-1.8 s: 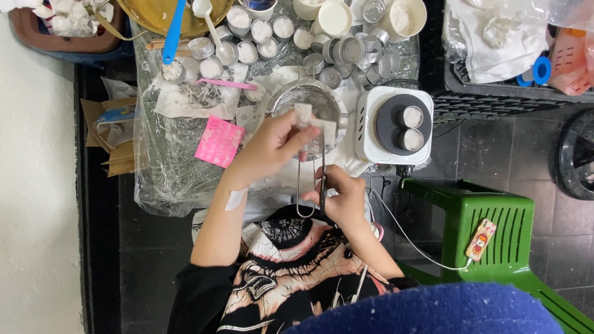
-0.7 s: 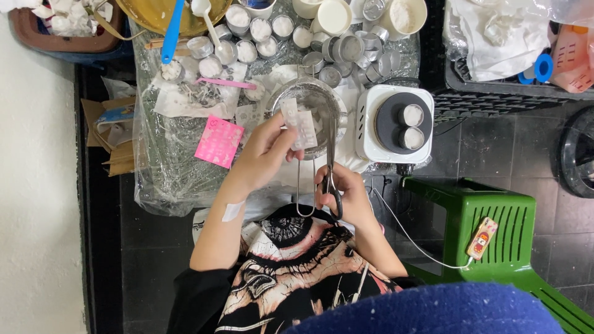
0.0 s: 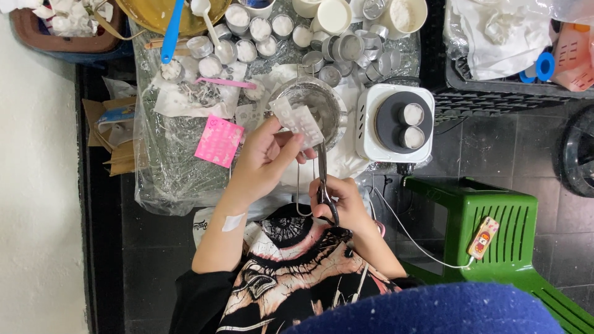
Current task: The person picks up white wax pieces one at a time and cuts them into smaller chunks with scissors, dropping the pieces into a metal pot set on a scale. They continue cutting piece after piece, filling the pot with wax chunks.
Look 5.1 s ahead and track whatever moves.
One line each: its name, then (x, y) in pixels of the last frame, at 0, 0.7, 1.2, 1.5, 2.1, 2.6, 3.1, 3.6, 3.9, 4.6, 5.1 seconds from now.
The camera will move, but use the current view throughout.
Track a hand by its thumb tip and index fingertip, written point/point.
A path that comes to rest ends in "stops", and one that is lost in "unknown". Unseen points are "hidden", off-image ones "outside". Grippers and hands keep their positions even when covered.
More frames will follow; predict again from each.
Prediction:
white patterned wax sheet: (299, 122) (301, 123) (298, 124) (298, 123) (318, 121) (328, 133) (323, 136) (300, 117) (291, 120) (292, 129) (293, 129)
left hand: (300, 140)/(306, 132) (303, 142)/(310, 131) (305, 146)/(305, 136) (304, 145)/(307, 134) (303, 138)/(304, 119) (303, 143)/(314, 123) (303, 141)/(316, 125) (293, 138)/(288, 122) (297, 140)/(293, 110) (305, 147)/(299, 127) (303, 149)/(299, 122)
right hand: (315, 213)/(313, 196) (313, 212)/(313, 197) (315, 215)/(316, 197) (311, 212)/(320, 198) (318, 215)/(322, 198) (318, 219)/(325, 198) (319, 218)/(327, 197) (319, 216)/(326, 190) (319, 215)/(328, 190) (318, 207)/(332, 184) (320, 204)/(335, 178)

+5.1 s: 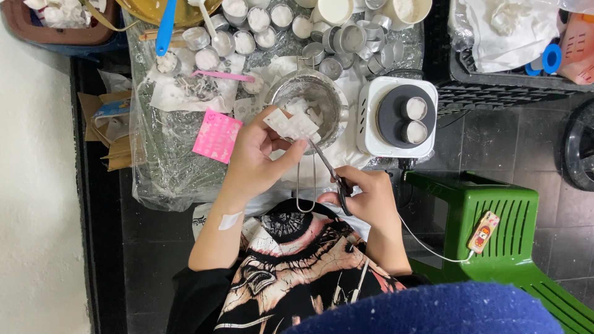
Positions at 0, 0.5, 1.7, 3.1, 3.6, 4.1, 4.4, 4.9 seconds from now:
black-handled scissors: (334, 176) (334, 177) (371, 140) (324, 171) (321, 169) stops
white patterned wax sheet: (292, 125) (291, 126) (300, 135) (306, 112) stops
small white wax piece: hidden hidden hidden (320, 139) (320, 137) (320, 136) (320, 135) (299, 130)
left hand: (303, 145)/(298, 117) (308, 142)/(297, 120) (308, 151)/(303, 136) (317, 147)/(315, 130) (315, 145)/(314, 130) (317, 144)/(316, 129) (319, 141)/(315, 127) (300, 136)/(296, 113)
right hand: (320, 200)/(336, 175) (318, 197)/(336, 175) (326, 157)/(348, 140) (329, 208)/(309, 188) (320, 201)/(312, 188) (315, 199)/(313, 188) (316, 198)/(311, 186) (322, 194)/(310, 182)

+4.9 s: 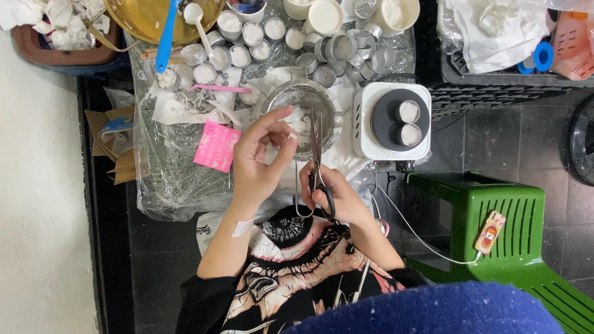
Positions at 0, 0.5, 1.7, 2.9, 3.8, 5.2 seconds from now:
black-handled scissors: (317, 170) (311, 178) (322, 183) (326, 181) (330, 169) (324, 176)
small white wax piece: (292, 136) (293, 133) (293, 134) (296, 138) (166, 84) hidden
left hand: (294, 142)/(288, 120) (295, 143)/(288, 125) (289, 138)/(294, 120) (293, 143)/(302, 128) (170, 89)/(161, 84) (290, 136)/(284, 122)
right hand: (317, 197)/(307, 187) (308, 212)/(310, 199) (312, 212)/(322, 195) (315, 204)/(327, 193) (316, 191)/(331, 176) (310, 195)/(320, 168)

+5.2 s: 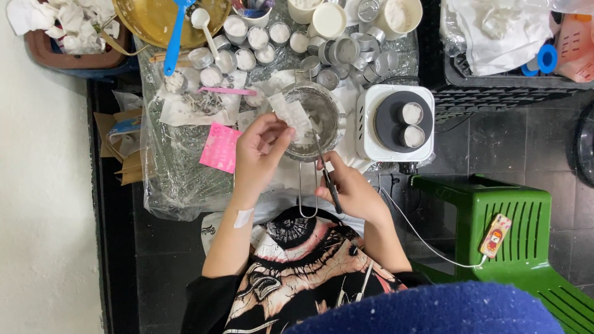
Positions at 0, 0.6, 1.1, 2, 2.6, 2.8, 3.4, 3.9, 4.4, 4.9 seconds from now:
white patterned wax sheet: (291, 115) (286, 112) (289, 113) (290, 115) (291, 116) (290, 116) (292, 118) (297, 121) (300, 124) (308, 128)
left hand: (291, 133)/(286, 120) (288, 130)/(286, 116) (291, 131)/(287, 115) (291, 134)/(290, 117) (293, 136)/(290, 119) (293, 135)/(290, 119) (290, 138)/(291, 121) (291, 139)/(289, 122) (293, 141)/(292, 119) (294, 143)/(293, 138)
right hand: (311, 192)/(321, 166) (309, 196)/(321, 190) (309, 196)/(323, 192) (310, 197)/(321, 192) (309, 197)/(320, 193) (307, 195)/(323, 191) (318, 211)/(319, 199) (316, 209)/(323, 200) stops

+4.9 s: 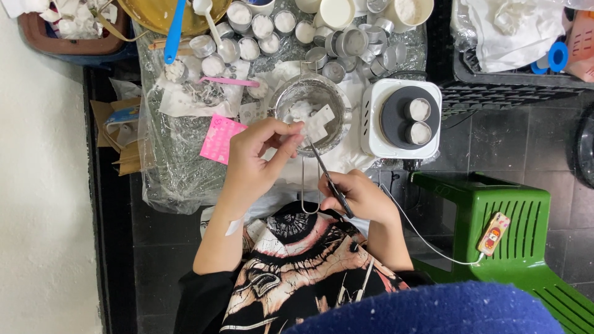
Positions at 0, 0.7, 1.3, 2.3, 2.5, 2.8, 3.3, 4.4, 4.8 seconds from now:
black-handled scissors: (329, 181) (327, 183) (327, 181) (326, 178) (325, 178) (335, 188) (371, 147) (377, 139) (368, 132)
white patterned wax sheet: (316, 124) (305, 118) (311, 119) (311, 119) (310, 119) (296, 111) (316, 131) (317, 133) (319, 135)
left hand: (299, 139)/(298, 134) (290, 132)/(291, 116) (297, 134)/(297, 119) (296, 136)/(295, 124) (295, 134)/(293, 122) (286, 126)/(279, 110) (310, 149)/(308, 133) (311, 147)/(317, 138) (315, 153)/(313, 143)
right hand: (320, 206)/(327, 196) (319, 211)/(325, 195) (316, 204)/(324, 191) (310, 199)/(323, 187) (309, 198)/(322, 187) (315, 208)/(324, 185) (327, 149)/(351, 144) (331, 148)/(353, 133) (330, 154)/(342, 130)

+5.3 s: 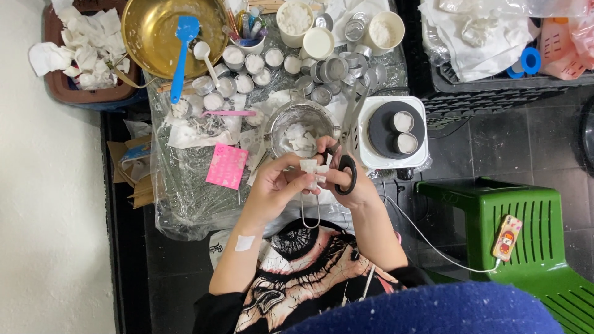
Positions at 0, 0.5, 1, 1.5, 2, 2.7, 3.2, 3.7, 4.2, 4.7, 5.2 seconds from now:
black-handled scissors: (343, 148) (360, 159) (367, 185) (356, 156) (348, 154) (313, 186) (314, 185) (314, 185) (333, 168) (327, 144) (321, 145)
white patterned wax sheet: (314, 168) (308, 159) (302, 167) (307, 165) (302, 163) (278, 149) (281, 152) (283, 149) (283, 145) (298, 160) (296, 163)
small white wax piece: hidden hidden hidden hidden hidden (301, 166) (306, 163) (303, 160) (302, 160) (269, 158) (175, 110)
left hand: (309, 180)/(309, 173) (306, 171)/(308, 163) (296, 166)/(308, 170) (299, 166)/(303, 149) (306, 175)/(315, 158) (299, 168)/(291, 159) (303, 167)/(294, 156) (300, 167)/(295, 155) (301, 164)/(294, 153) (265, 163)/(265, 154) (177, 114)/(172, 111)
right hand: (323, 174)/(322, 150) (314, 166)/(340, 148) (322, 173)/(353, 162) (315, 168)/(334, 150) (310, 174)/(325, 153) (320, 220)/(306, 210) (315, 219)/(309, 208) (316, 218)/(310, 208) (331, 194)/(317, 182) (306, 153)/(308, 155) (303, 156)/(306, 159)

